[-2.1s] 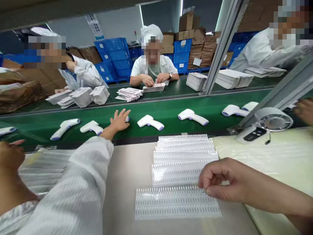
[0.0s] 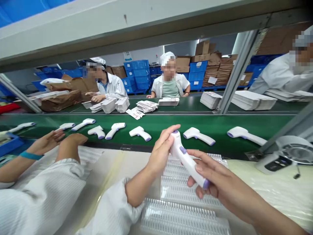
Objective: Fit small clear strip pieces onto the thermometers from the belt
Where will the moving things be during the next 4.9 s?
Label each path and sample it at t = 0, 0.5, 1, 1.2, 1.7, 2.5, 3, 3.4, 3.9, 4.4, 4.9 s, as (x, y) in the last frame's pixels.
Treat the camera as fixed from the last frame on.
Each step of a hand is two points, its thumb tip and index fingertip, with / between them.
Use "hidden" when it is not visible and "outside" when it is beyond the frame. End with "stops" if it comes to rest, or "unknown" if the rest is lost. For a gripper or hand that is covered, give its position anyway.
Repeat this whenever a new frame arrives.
white and purple thermometer: (188, 160) (172, 131) (227, 135) stops
white and purple thermometer: (115, 129) (125, 126) (145, 144) (170, 166) (202, 189) (227, 206) (227, 206) (187, 164) (168, 133) (233, 137) (233, 137)
white and purple thermometer: (83, 123) (83, 123) (83, 123) (83, 123) (83, 123) (83, 123) (83, 123) (83, 123) (122, 126) (138, 140) (198, 191)
left hand: (174, 135)/(179, 127) (133, 124)/(130, 119) unknown
right hand: (194, 158)/(184, 152) (177, 137)/(174, 129) (224, 207)/(221, 209) (225, 216)/(220, 219) (229, 220)/(229, 225) (202, 165)/(205, 169) (202, 164)/(208, 165) (192, 164)/(184, 158) (175, 141)/(171, 134) (220, 202)/(219, 208) (223, 213)/(225, 220)

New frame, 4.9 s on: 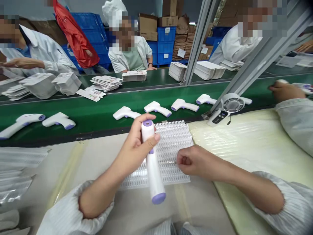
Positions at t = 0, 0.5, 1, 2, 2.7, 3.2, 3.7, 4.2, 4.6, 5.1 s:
white and purple thermometer: (153, 161) (168, 168) (168, 166) (170, 167) (130, 118) (182, 101) stops
white and purple thermometer: (22, 124) (22, 124) (22, 124) (22, 124) (22, 124) (80, 115) (135, 154) (157, 168) (168, 171) (170, 169)
left hand: (161, 136)/(154, 119) (161, 143)/(160, 126) (161, 142)/(160, 125) (158, 135)/(160, 128) (108, 104)/(114, 97) (91, 99)/(89, 100) (146, 122)/(138, 102) (162, 138)/(157, 126) (162, 145)/(157, 127) (160, 138)/(158, 126)
right hand: (181, 166)/(181, 171) (159, 134)/(164, 140) (159, 136)/(164, 140) (159, 136)/(166, 135) (141, 123)/(138, 115) (154, 120)/(152, 115) (180, 163)/(175, 167) (171, 152)/(175, 155) (159, 137)/(164, 145) (159, 136)/(163, 143)

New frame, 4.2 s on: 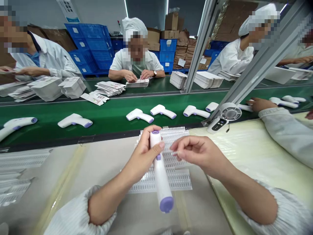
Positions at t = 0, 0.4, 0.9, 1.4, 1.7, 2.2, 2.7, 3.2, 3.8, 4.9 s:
white and purple thermometer: (161, 171) (171, 175) (174, 172) (171, 174) (132, 129) (173, 111) stops
white and purple thermometer: (19, 125) (19, 125) (19, 125) (19, 125) (19, 125) (67, 121) (93, 132) (161, 161) (171, 165) (133, 124)
left hand: (165, 143)/(160, 131) (165, 150)/(160, 132) (163, 143)/(161, 132) (161, 140)/(163, 134) (123, 116)/(125, 108) (74, 119)/(75, 113) unknown
right hand: (174, 156)/(178, 159) (163, 141)/(167, 149) (163, 141)/(166, 147) (167, 135)/(173, 137) (146, 136)/(142, 128) (157, 129)/(155, 128) (180, 169)/(179, 173) (177, 168)/(179, 170) (160, 138)/(165, 140) (142, 131)/(138, 125)

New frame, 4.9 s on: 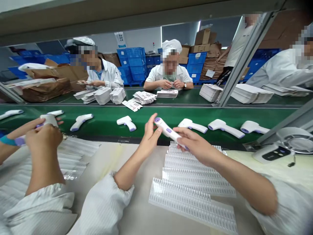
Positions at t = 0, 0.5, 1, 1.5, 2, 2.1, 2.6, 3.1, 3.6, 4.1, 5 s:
white and purple thermometer: (170, 133) (176, 125) stops
white and purple thermometer: (81, 121) (81, 121) (81, 121) (81, 121) (81, 121) (81, 121) (81, 121) (81, 121) (81, 121) (81, 121) (148, 124)
sheet of small clear strips: (191, 205) (189, 203) (199, 209) (200, 213) (200, 213) (200, 213) (200, 213) (196, 213) (204, 213) (198, 217) (203, 217)
sheet of small clear strips: (198, 182) (198, 182) (198, 182) (197, 181) (194, 184) (194, 185) (192, 188) (191, 188) (196, 187) (195, 190) (204, 191)
left hand: (162, 127)/(157, 116) (162, 195)/(166, 174) (182, 209)/(189, 185) (173, 179)/(167, 162) (168, 162)/(162, 152) (168, 161)/(162, 152) (169, 163)/(160, 150) (168, 167)/(156, 148) (194, 201)/(187, 175) (198, 220)/(201, 193) (156, 117)/(153, 112)
right hand: (178, 141)/(173, 134) (180, 141)/(175, 131) (219, 200)/(213, 199) (231, 184)/(226, 164) (235, 172)/(232, 154) (234, 172)/(231, 154) (235, 173)/(232, 155) (227, 216)/(220, 203) (226, 212)/(223, 206) (224, 212)/(222, 215) (214, 154)/(217, 160)

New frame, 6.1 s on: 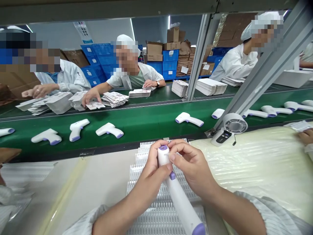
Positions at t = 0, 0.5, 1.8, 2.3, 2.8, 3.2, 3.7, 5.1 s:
white and purple thermometer: (178, 191) (179, 190) (196, 124) stops
white and purple thermometer: (78, 129) (78, 129) (108, 122) (155, 181) outside outside outside (185, 125)
white and purple thermometer: hidden hidden hidden hidden hidden hidden (94, 143) (70, 115)
left hand: (171, 164)/(167, 146) (166, 152)/(167, 147) (113, 116)/(107, 111) (165, 155)/(159, 134) (196, 198)/(192, 177) (195, 194)/(189, 173) (189, 183)/(188, 174) (90, 114)/(79, 108)
right hand: (168, 155)/(171, 159) (167, 153)/(170, 158) (183, 177)/(183, 181) (190, 209)/(188, 217) (191, 188)/(195, 193) (191, 187)/(194, 191) (191, 186)/(197, 186) (174, 159)/(172, 150)

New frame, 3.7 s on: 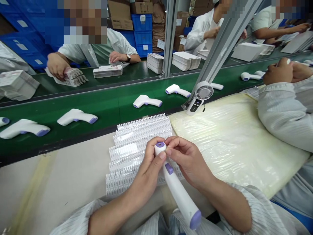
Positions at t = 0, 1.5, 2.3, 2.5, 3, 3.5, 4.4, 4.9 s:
white and purple thermometer: (176, 183) (159, 98) stops
white and purple thermometer: (24, 129) outside (88, 177) (109, 180) (133, 177) (172, 197) (173, 198) (102, 119)
left hand: (164, 149)/(165, 143) (28, 100)/(5, 94) (100, 140)/(86, 129) (117, 141)/(108, 124) (133, 141)/(130, 127) (164, 164)/(163, 151) (158, 157)/(163, 150) (86, 115)/(73, 102)
right hand: (165, 150)/(171, 149) (152, 134)/(150, 127) (157, 173)/(153, 166) (167, 164)/(163, 169) (168, 171)/(168, 178) (161, 158)/(165, 164) (160, 156)/(168, 153) (122, 121)/(120, 118)

